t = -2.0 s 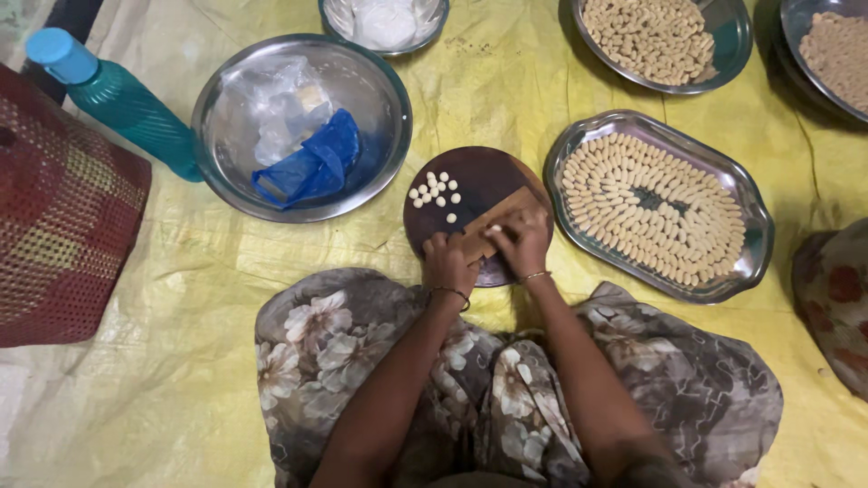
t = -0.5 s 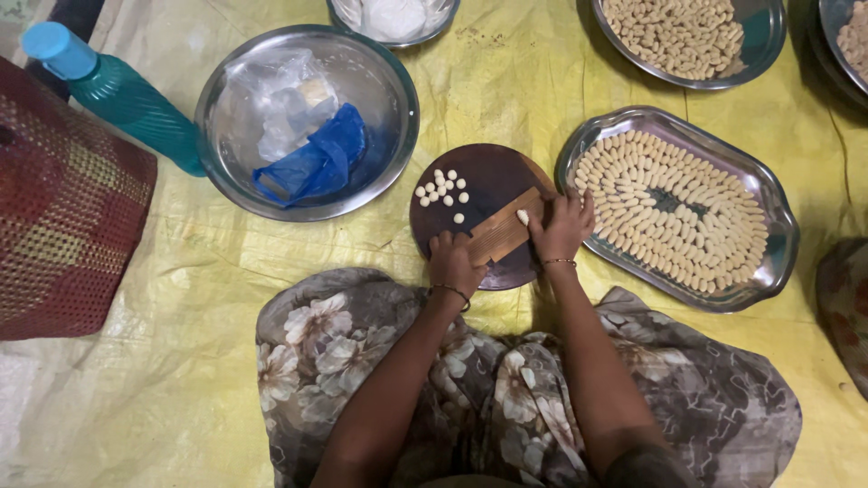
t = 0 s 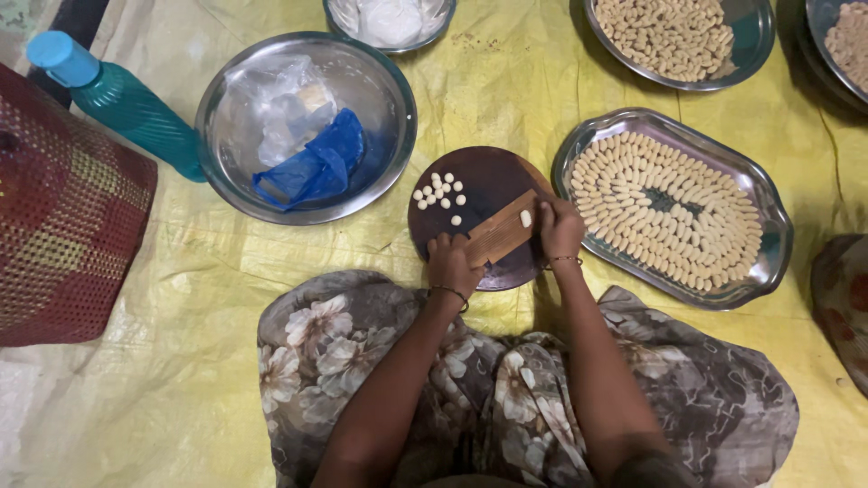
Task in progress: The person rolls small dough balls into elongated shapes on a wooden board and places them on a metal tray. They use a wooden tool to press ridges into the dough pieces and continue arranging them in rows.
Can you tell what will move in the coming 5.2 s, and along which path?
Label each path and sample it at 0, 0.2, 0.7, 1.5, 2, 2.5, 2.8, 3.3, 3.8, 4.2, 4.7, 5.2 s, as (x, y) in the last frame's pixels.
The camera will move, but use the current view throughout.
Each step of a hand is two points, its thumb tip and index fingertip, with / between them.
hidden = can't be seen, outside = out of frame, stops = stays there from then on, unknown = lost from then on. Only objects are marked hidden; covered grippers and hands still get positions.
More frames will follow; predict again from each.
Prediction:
small dough piece: (526, 218) (534, 215) (553, 207) (671, 202) hidden hidden hidden hidden hidden hidden hidden hidden
small dough piece: (456, 220) (456, 220) (456, 220) (456, 220) (456, 220) (456, 220) (458, 223) (505, 220) (493, 238) (495, 234) (503, 226) (511, 221)
right hand: (544, 203)/(544, 198) (523, 211)/(531, 205) (565, 202)/(562, 200) (675, 202)/(680, 203) (668, 206)/(675, 205) (605, 174)/(607, 169) (459, 224)/(468, 215) (496, 224)/(503, 216) (485, 245)/(509, 218) (493, 232)/(516, 214) (504, 225)/(528, 210) (515, 219)/(535, 207)

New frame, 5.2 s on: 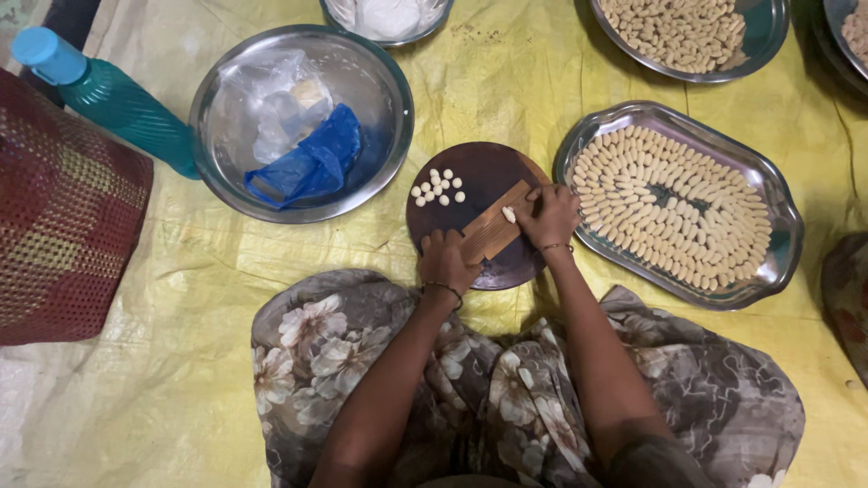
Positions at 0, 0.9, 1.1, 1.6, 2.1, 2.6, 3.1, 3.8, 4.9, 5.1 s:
small dough piece: (509, 214) (515, 207) (531, 199) (676, 184) (661, 192) (673, 192) hidden hidden hidden hidden
small dough piece: (460, 197) (460, 197) (460, 197) (460, 197) (460, 197) (460, 197) (460, 197) (479, 199) (486, 238) (487, 235)
right hand: (512, 212)/(533, 199) (507, 208)/(521, 205) (532, 200)/(540, 202) (679, 184)/(685, 189) (662, 194)/(673, 194) (679, 187)/(686, 192) (546, 177)/(546, 170) (472, 203)/(477, 196) (476, 241)/(498, 218) (480, 236)/(502, 215)

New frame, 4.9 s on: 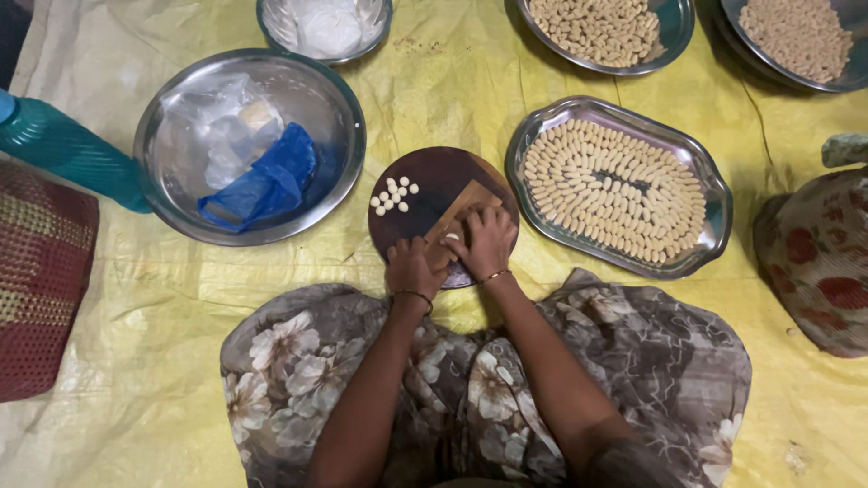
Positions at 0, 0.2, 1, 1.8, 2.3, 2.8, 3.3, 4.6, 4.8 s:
small dough piece: (452, 237) (452, 234) (466, 217) (460, 215) (605, 156) (603, 178) (608, 178) hidden hidden
right hand: (443, 241)/(461, 217) (446, 236)/(465, 213) (465, 213)/(484, 193) (460, 214)/(463, 211) (612, 155)/(610, 151) (616, 176)/(614, 174) (614, 175)/(609, 174) (612, 150)/(613, 149) (545, 149)/(544, 143)

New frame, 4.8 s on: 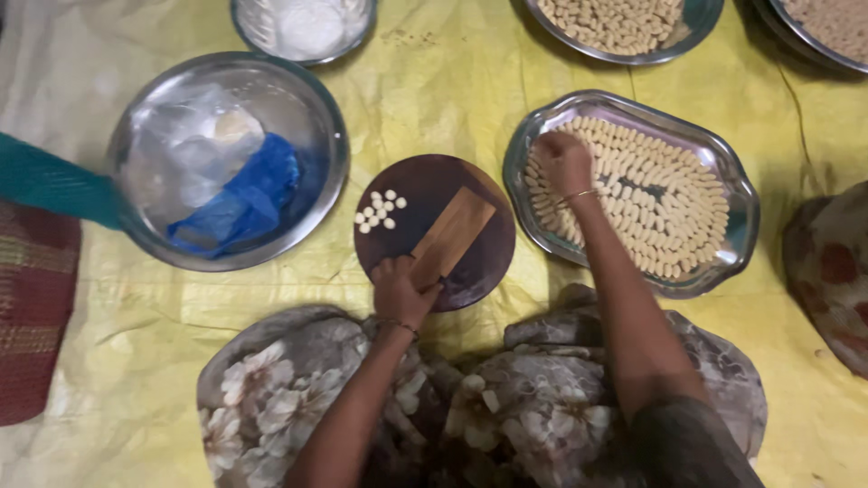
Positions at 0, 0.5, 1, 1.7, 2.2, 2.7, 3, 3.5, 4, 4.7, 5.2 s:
small dough piece: (400, 202) (401, 201) (436, 251) (441, 241) (451, 229) (455, 226) (461, 221) (544, 190) (616, 162) (633, 161) hidden
right hand: (542, 150)/(542, 143) (403, 203)/(399, 188) (429, 258)/(439, 245) (439, 242)/(457, 223) (450, 228)/(470, 212) (458, 223)/(472, 205) (479, 209)/(484, 201) (457, 217)/(459, 212) (602, 166)/(610, 162) (628, 162)/(630, 161) (528, 161)/(530, 153)

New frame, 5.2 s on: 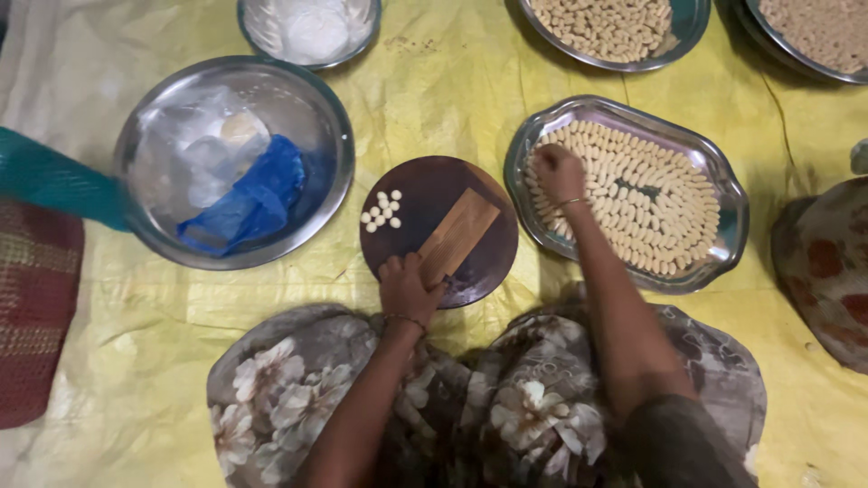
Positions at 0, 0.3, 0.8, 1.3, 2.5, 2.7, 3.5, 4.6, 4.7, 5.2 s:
small dough piece: (396, 195) (396, 195) (417, 188) (447, 250) (470, 225) (472, 223) (587, 178) (630, 182) (631, 182) hidden
right hand: (536, 161)/(537, 154) (418, 202)/(404, 189) (416, 193)/(414, 184) (440, 259)/(455, 236) (481, 220)/(488, 214) (481, 211)/(484, 209) (591, 175)/(589, 170) (636, 176)/(641, 180) (641, 175)/(645, 177) (524, 160)/(522, 152)

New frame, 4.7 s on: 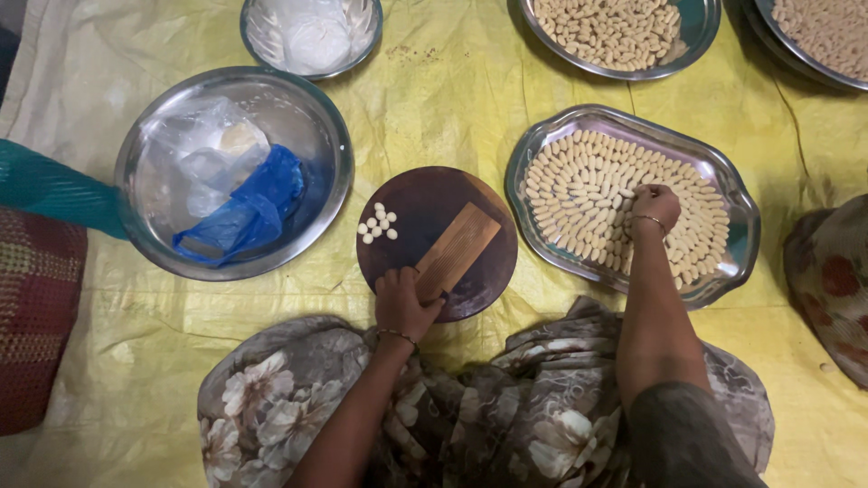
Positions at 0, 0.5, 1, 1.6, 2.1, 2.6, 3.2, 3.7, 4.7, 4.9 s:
small dough piece: (392, 233) (392, 233) (388, 232) (442, 245) (439, 261) (448, 250) (458, 242) (458, 244) (514, 201) (569, 178)
right hand: (641, 187)/(644, 189) (517, 173)/(516, 166) (381, 244)/(390, 228) (430, 255)/(443, 246) (429, 275)/(445, 244) (445, 254)/(468, 235) (459, 242)/(479, 226) (455, 234)/(471, 227) (526, 205)/(523, 199) (572, 187)/(572, 180)

